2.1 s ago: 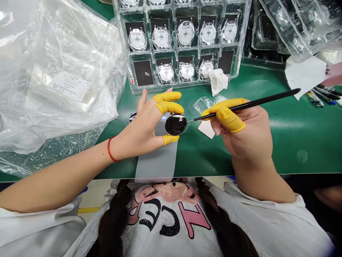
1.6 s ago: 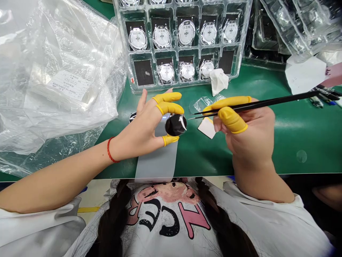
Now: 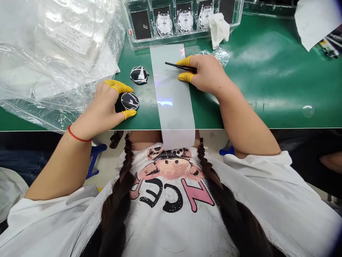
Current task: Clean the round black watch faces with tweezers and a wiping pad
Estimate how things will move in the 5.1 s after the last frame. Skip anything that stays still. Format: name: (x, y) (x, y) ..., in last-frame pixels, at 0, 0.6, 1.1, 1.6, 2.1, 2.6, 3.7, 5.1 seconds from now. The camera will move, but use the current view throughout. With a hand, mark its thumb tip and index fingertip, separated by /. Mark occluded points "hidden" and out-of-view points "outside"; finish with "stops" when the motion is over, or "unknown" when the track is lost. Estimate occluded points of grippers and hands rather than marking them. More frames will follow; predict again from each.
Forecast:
round black watch face: (130, 101) (131, 103) (131, 103) (130, 102) (169, 107) (168, 107) (169, 107) (172, 108)
black tweezers: (183, 67) (180, 65) outside (301, 42) (275, 56) stops
translucent film strip: (173, 96) (176, 101) (317, 66) (261, 74) (268, 70) stops
white wiping pad with yellow edge: (209, 82) (209, 82) (209, 82) (209, 82) (209, 82) (176, 95) (177, 88) (163, 113)
left hand: (132, 112)/(132, 92) (165, 144)/(177, 144) (137, 115)/(137, 97) (131, 111)/(121, 84) (168, 114)/(167, 89) (168, 116)/(165, 93) (166, 116)/(165, 93) (166, 111)/(172, 101)
right hand: (178, 77)/(176, 66) (177, 70)/(174, 65) outside (279, 56)/(285, 43) (205, 91)/(211, 78) (174, 103)/(178, 105) (173, 92)/(180, 96) (171, 122)/(165, 124)

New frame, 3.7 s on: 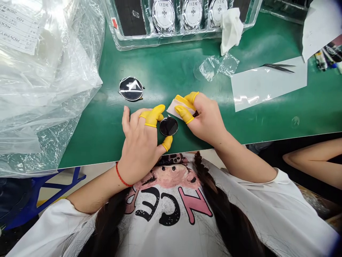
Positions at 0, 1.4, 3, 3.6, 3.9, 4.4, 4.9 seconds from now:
white wiping pad with yellow edge: (181, 108) (167, 142) (189, 115) (213, 104) stops
crumpled white cloth: (231, 29) (231, 29) (231, 29) (235, 35) (161, 133) (181, 124) (188, 123)
left hand: (164, 134)/(164, 109) (164, 129)/(171, 116) (168, 133)/(169, 115) (165, 134)/(170, 103) (164, 135)/(172, 107) (166, 135)/(172, 110) (165, 134)/(172, 112)
right hand: (174, 108)/(180, 110) (172, 145)/(164, 147) (189, 116)/(191, 122) (230, 39)/(228, 36) (167, 130)/(164, 130) (180, 126)/(174, 123) (191, 123)/(183, 122)

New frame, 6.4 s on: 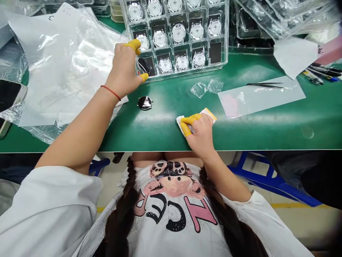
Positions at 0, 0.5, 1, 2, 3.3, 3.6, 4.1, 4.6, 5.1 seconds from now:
round black watch face: (144, 103) (144, 103) (170, 126) (168, 127) (168, 128) (169, 128) (166, 129) (169, 129) (170, 129)
white wiping pad with yellow edge: (209, 116) (209, 116) (207, 118) (177, 128) (176, 128) (184, 119) (168, 121) (173, 124) (171, 138)
crumpled white cloth: (181, 123) (178, 124) (212, 84) stops
left hand: (143, 72)/(137, 50) (152, 115)/(139, 107) (169, 134)/(168, 107) (169, 137)/(166, 112) (165, 136)/(168, 113) (164, 136)/(168, 113) (164, 135)/(166, 110) (166, 135)/(170, 118) (167, 135)/(172, 121)
right hand: (182, 122)/(180, 123) (179, 122)/(178, 122) (201, 123)/(211, 115) (171, 129)/(174, 132) (170, 125)/(176, 129) (178, 116)/(184, 120) (161, 120)/(170, 123) (172, 123)/(169, 122) (174, 135)/(170, 134)

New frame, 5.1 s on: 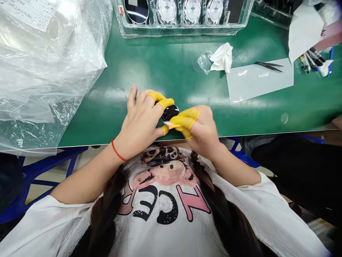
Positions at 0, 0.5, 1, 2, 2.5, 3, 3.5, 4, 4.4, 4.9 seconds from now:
round black watch face: (170, 113) (171, 113) (170, 112) (172, 114) (172, 111) outside (235, 1) (233, 8) stops
round black watch face with silver back: (166, 10) (166, 10) (166, 10) (166, 10) (166, 10) (166, 10) (166, 10) outside (192, 99) (170, 110)
white wiping pad with yellow edge: (172, 125) (174, 127) (193, 112) (192, 107) (169, 96) (196, 86) (192, 85) (193, 85) (196, 85) (200, 86)
small clear plastic wrapper: hidden hidden hidden hidden hidden hidden hidden hidden (186, 109) (215, 88)
left hand: (165, 120)/(171, 103) (164, 121)/(172, 104) (168, 121)/(167, 107) (167, 121)/(173, 89) (165, 120)/(172, 84) (145, 19)/outside (225, 7)/outside (157, 6)/(162, 1) (177, 92)/(189, 82) (179, 120)/(176, 91)
right hand: (178, 122)/(172, 120) (181, 128)/(174, 126) (192, 113)/(192, 117) (184, 108)/(186, 110) (168, 93)/(169, 100) (204, 73)/(197, 70) (192, 86)/(188, 88) (194, 88)/(189, 92) (197, 78)/(186, 82) (173, 99)/(167, 104)

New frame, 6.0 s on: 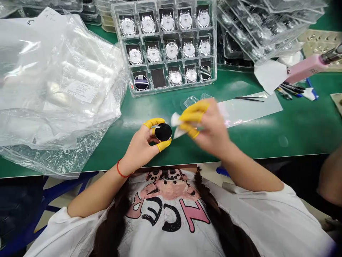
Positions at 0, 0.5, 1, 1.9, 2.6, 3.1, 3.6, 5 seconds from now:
round black watch face with silver back: (163, 131) (161, 134) (139, 150) outside hidden hidden outside (61, 192)
crumpled white cloth: (177, 125) (161, 145) (210, 91) (206, 94) stops
translucent film strip: hidden hidden hidden hidden hidden (62, 92) (58, 92) (105, 185)
left hand: (169, 143)/(163, 124) (166, 143)/(163, 124) (145, 157)/(143, 141) outside outside unknown
right hand: (180, 122)/(178, 122) (161, 142)/(156, 143) (201, 93)/(199, 73) (65, 110)/(75, 106) (74, 95)/(79, 95) (81, 111)/(83, 111) (71, 84)/(79, 87) (141, 207)/(130, 205)

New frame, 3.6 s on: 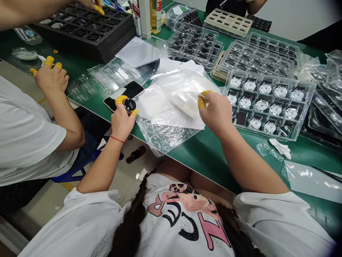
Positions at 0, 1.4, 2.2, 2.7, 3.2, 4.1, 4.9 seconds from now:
round black watch face with silver back: (129, 106) (160, 156) (235, 136) (222, 134) stops
black tweezers: (329, 176) (329, 176) (329, 176) (334, 175) (310, 167) (258, 148) (273, 147)
translucent film strip: (179, 99) (181, 172) (230, 156) stops
left hand: (135, 114)/(126, 100) (170, 166)/(157, 150) (236, 152)/(237, 130) (220, 142)/(227, 130) (218, 142)/(226, 130) (221, 145)/(232, 133) (221, 144)/(229, 131)
right hand: (202, 101)/(200, 102) (207, 209)/(195, 201) (268, 194)/(256, 179) (329, 178)/(335, 175) unknown

